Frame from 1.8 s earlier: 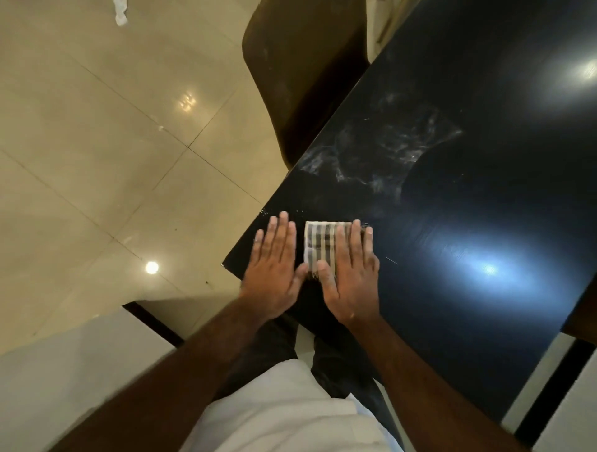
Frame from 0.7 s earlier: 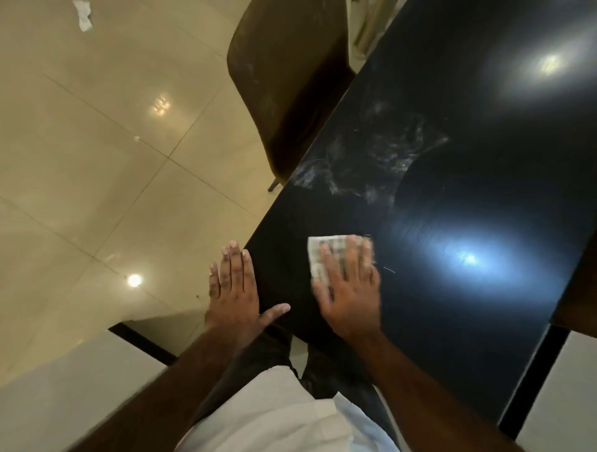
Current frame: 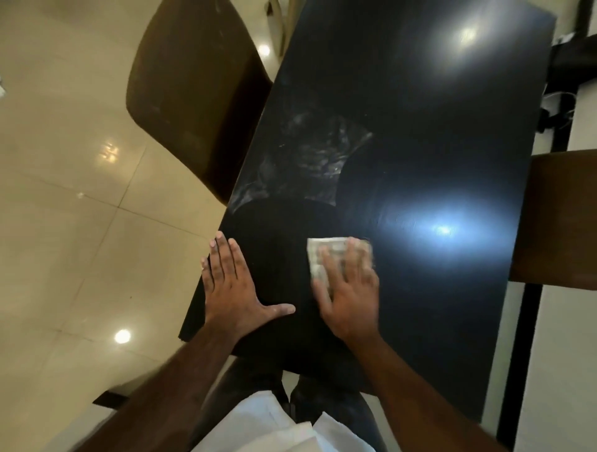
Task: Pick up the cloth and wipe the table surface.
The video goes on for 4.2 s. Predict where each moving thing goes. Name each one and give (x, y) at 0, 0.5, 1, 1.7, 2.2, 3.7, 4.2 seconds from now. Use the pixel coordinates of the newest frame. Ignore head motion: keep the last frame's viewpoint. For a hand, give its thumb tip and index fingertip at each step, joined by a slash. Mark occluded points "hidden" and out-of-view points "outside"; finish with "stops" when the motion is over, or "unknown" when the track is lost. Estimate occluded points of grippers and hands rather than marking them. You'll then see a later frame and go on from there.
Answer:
striped checked cloth: (339, 264) (252, 201) (374, 173) (382, 146) (302, 147) (231, 310) (370, 375)
left hand: (298, 308)/(230, 242) (301, 303)/(228, 239) (310, 278)/(238, 210) (318, 254)/(247, 185) (319, 232)/(250, 169) (275, 364)/(199, 315) (382, 450)/(346, 368)
right hand: (319, 281)/(331, 247) (234, 225)/(240, 186) (348, 182)/(368, 161) (358, 159)/(380, 137) (291, 169)/(297, 136) (226, 340)/(215, 303) (356, 408)/(361, 365)

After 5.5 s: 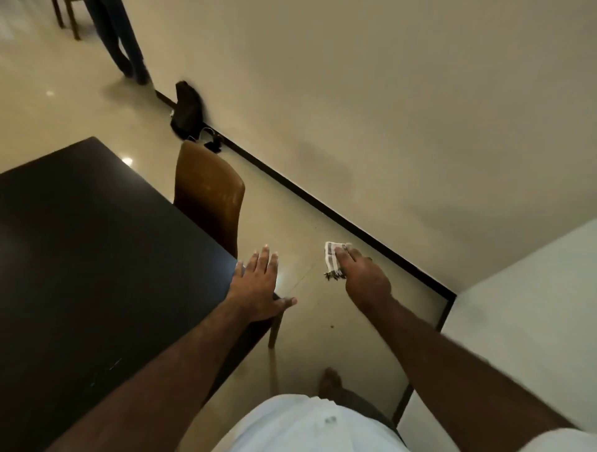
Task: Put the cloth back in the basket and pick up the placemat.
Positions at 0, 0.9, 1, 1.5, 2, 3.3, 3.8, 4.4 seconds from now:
striped checked cloth: (338, 260) (367, 160) (354, 152) (289, 108) (241, 92) (83, 62) outside outside
left hand: (297, 298)/(274, 250) (346, 183)/(319, 157) (338, 173)/(308, 151) (272, 126)/(244, 113) (228, 108)/(199, 98) (74, 80)/(41, 91) (2, 79)/outside outside
right hand: (353, 272)/(340, 246) (380, 161)/(366, 153) (367, 152)/(355, 145) (296, 106)/(285, 100) (255, 93)/(241, 86) (101, 56)/(89, 60) (0, 43)/outside outside

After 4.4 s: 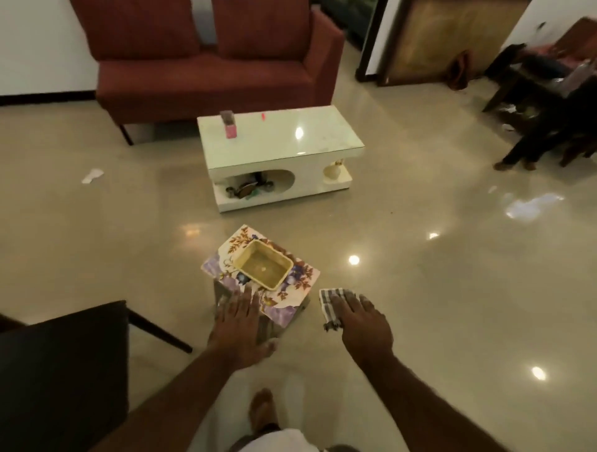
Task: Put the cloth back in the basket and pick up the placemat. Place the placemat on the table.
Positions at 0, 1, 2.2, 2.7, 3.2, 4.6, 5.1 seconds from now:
striped checked cloth: (338, 308) (275, 272) (266, 271) (270, 267) (264, 246) hidden hidden
yellow plastic basket: (264, 265) (264, 265) (262, 269) (268, 264) (264, 240) hidden (239, 254)
purple floral placemat: (261, 275) (261, 275) (253, 275) (252, 274) (183, 273) (190, 244) (98, 328)
left hand: (280, 337)/(252, 291) (264, 306)/(230, 298) (276, 310)/(276, 323) (264, 312)/(264, 317) (199, 324)/(202, 325) (204, 304)/(213, 305) (136, 414)/(146, 400)
right hand: (351, 328)/(342, 317) (279, 265)/(278, 266) (285, 266)/(286, 263) (295, 263)/(291, 264) (292, 254)/(286, 251) (249, 234)/(259, 239) (198, 292)/(202, 286)

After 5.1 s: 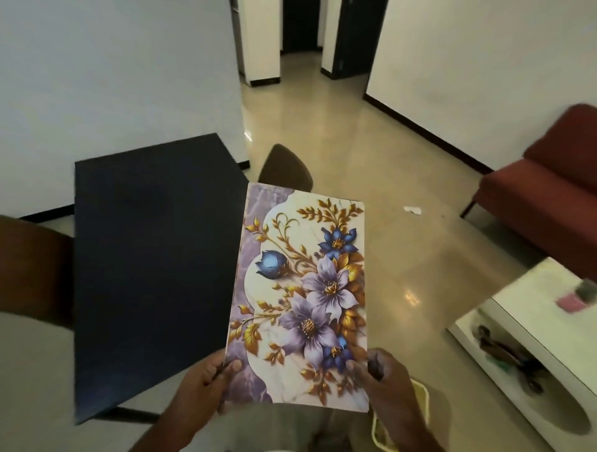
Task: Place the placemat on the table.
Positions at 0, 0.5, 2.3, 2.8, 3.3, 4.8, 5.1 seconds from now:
purple floral placemat: (298, 294) hidden hidden (212, 234) (223, 200) stops

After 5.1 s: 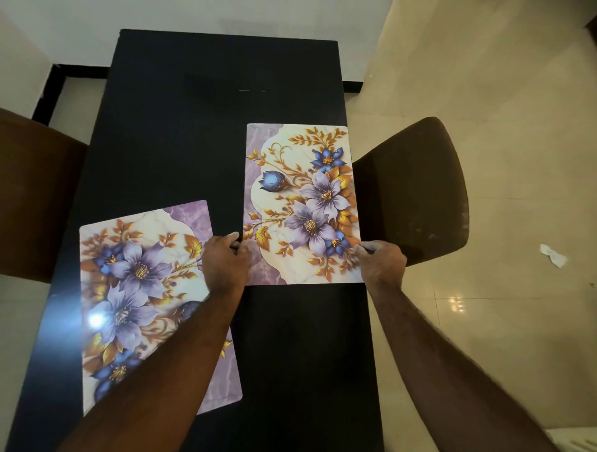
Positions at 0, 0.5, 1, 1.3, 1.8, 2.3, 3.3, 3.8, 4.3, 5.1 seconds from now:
purple floral placemat: (155, 303) (155, 303) (158, 309) (161, 307) (155, 307) (120, 310) (133, 188) (145, 204) (147, 199) (145, 197)
left hand: (243, 239)/(234, 235) (113, 396)/(72, 406) (96, 404)/(83, 411) (92, 396)/(89, 408) (97, 408)/(86, 402) (82, 401)/(100, 402) (34, 250)/(42, 244) (55, 261)/(57, 262) (59, 255)/(57, 255) (56, 253)/(57, 257)
right hand: (357, 246)/(364, 244) (235, 349)/(257, 326) (185, 372)/(235, 353) (183, 378)/(226, 362) (155, 381)/(218, 362) (90, 382)/(163, 372) (175, 245)/(178, 241) (182, 254)/(197, 248) (186, 250)/(201, 243) (182, 247)/(201, 241)

